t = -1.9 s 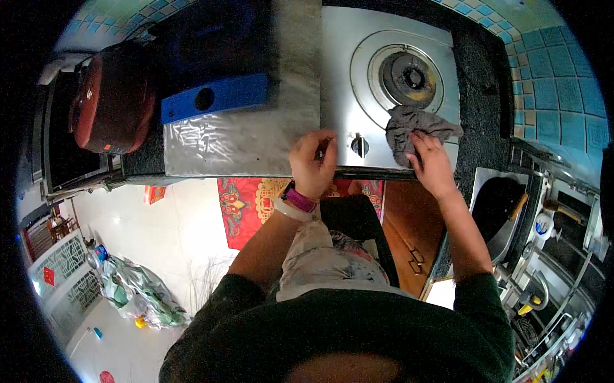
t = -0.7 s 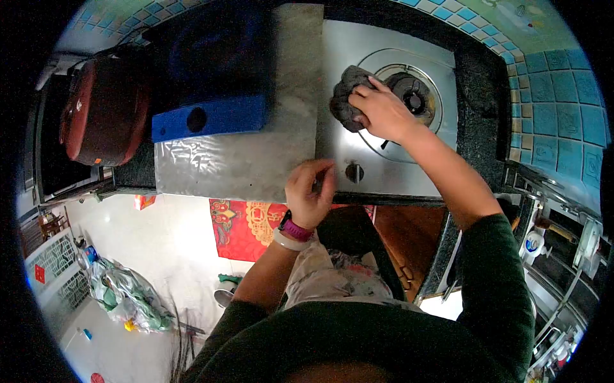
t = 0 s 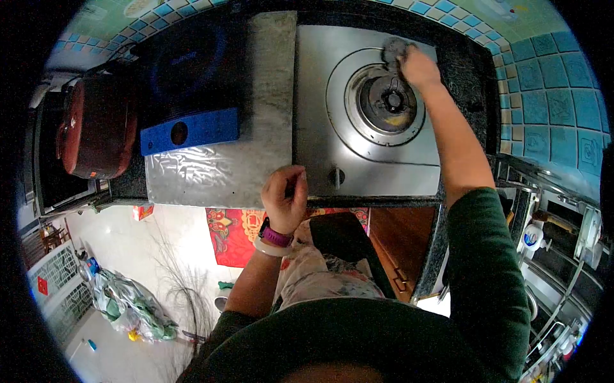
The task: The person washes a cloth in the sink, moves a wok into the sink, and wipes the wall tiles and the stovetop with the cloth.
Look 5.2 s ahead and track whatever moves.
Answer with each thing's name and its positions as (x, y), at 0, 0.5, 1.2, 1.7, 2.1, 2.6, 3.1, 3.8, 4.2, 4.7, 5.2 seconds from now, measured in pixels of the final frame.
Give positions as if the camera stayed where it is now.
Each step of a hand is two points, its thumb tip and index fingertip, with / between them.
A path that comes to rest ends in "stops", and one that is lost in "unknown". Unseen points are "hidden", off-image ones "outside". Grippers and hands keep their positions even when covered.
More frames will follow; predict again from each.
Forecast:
gray cleaning cloth: (394, 54) (417, 60) (400, 56) (422, 75) (434, 144) (419, 87) (413, 140) (380, 144) (454, 137) (447, 152) (378, 158)
right hand: (400, 57)/(406, 54) (420, 68)/(427, 64) (406, 57)/(410, 56) (435, 77)/(436, 77) (445, 155)/(445, 152) (422, 93)/(422, 80) (401, 143)/(415, 133) (378, 153)/(386, 142) (450, 141)/(462, 131) (450, 157)/(458, 157) (372, 171)/(386, 160)

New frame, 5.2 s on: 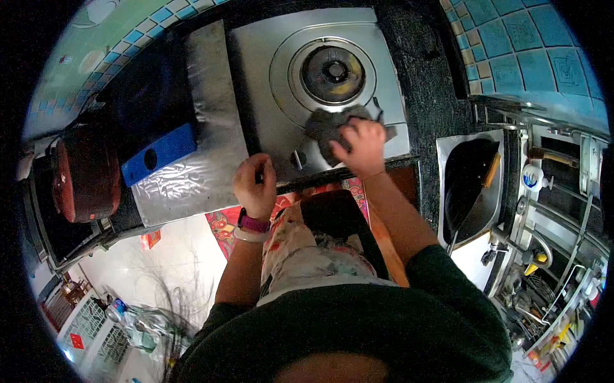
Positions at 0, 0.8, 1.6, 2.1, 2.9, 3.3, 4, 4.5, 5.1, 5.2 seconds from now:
gray cleaning cloth: (336, 130) (423, 117) (456, 116) (311, 125) (283, 113) (275, 100) (303, 126) (274, 79) stops
right hand: (333, 144)/(344, 130) (424, 117)/(434, 118) (452, 124)/(457, 127) (321, 133)/(321, 123) (295, 112)/(284, 100) (282, 92)/(279, 85) (319, 124)/(310, 121) (278, 68)/(278, 61) (276, 69)/(280, 60) (274, 62)/(279, 55)

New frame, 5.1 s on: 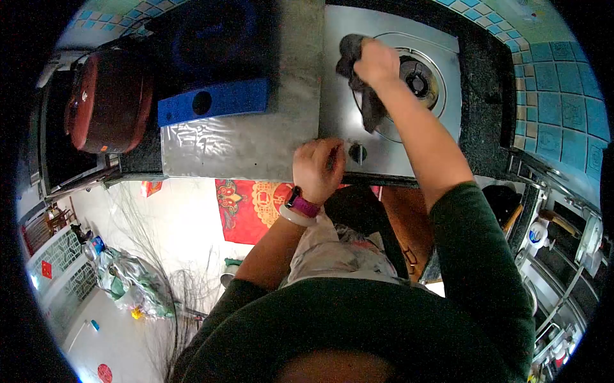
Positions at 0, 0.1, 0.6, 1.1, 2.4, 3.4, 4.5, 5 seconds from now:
gray cleaning cloth: (357, 73) (358, 73) (379, 125) (368, 59) (393, 35) (387, 35) (372, 40) (388, 43)
right hand: (362, 61)/(367, 54) (363, 54)/(367, 49) (392, 132)/(387, 127) (376, 36)/(384, 32) (399, 46)/(402, 31) (395, 45)/(393, 38) (374, 55)/(369, 51) (392, 48)/(420, 58)

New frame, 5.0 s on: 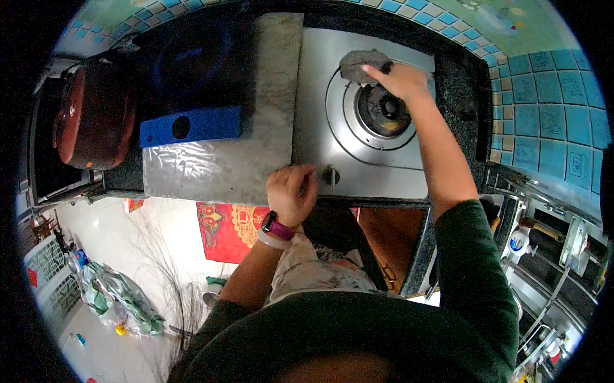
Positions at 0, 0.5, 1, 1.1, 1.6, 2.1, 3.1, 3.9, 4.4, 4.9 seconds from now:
gray cleaning cloth: (363, 66) (334, 103) (360, 167) (363, 163) (331, 131) (436, 147) (406, 140) (389, 71) (403, 142) (391, 157)
right hand: (366, 71)/(394, 80) (346, 116)/(354, 100) (377, 171)/(371, 160) (380, 181)/(375, 162) (343, 138)/(348, 126) (448, 151)/(454, 151) (411, 143)/(417, 132) (403, 78)/(391, 73) (407, 142)/(415, 136) (404, 153)/(405, 145)

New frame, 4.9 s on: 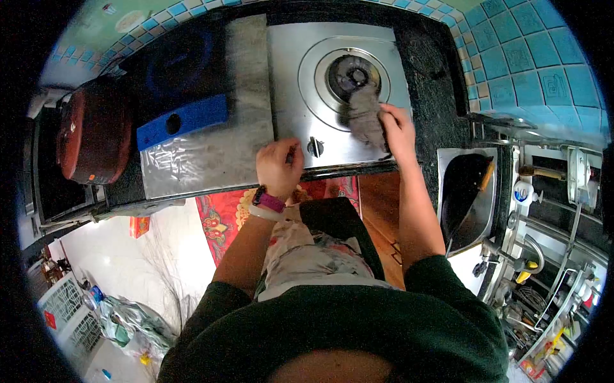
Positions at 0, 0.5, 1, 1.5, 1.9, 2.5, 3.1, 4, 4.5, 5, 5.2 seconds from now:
gray cleaning cloth: (366, 119) (437, 120) (307, 118) (359, 111) (414, 141) (383, 140) (283, 102) (283, 104) (279, 19) (299, 26) (355, 23)
right hand: (378, 112)/(378, 106) (436, 123)/(444, 120) (314, 125)/(310, 109) (369, 122)/(372, 106) (412, 153)/(422, 144) (387, 151)/(396, 137) (293, 112)/(288, 96) (303, 123)/(293, 104) (298, 25)/(302, 15) (317, 40)/(315, 30) (370, 38)/(370, 29)

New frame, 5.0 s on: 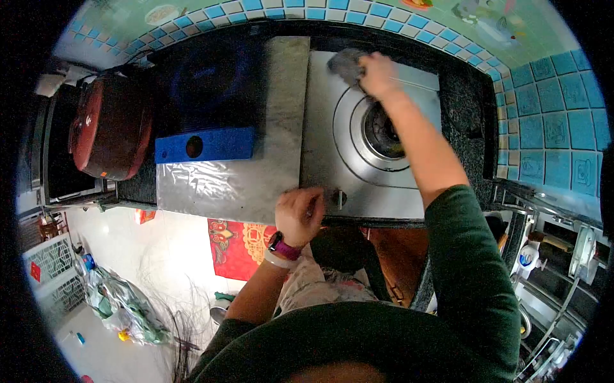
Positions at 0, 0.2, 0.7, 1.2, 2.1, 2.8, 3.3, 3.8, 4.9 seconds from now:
gray cleaning cloth: (347, 66) (406, 72) (434, 121) (448, 206) (469, 195) (469, 195) (469, 195) hidden (460, 81)
black metal burner grate: (465, 113) (465, 113) (465, 113) (465, 113) (450, 117) (392, 133) (392, 133) (391, 130) (397, 131)
right hand: (361, 78)/(360, 66) (415, 85)/(417, 74) (441, 134)/(437, 121) (458, 211)/(460, 200) (462, 149)/(459, 156) (420, 164)/(424, 168) (427, 154)/(432, 156) (431, 138)/(435, 135) (452, 78)/(455, 68)

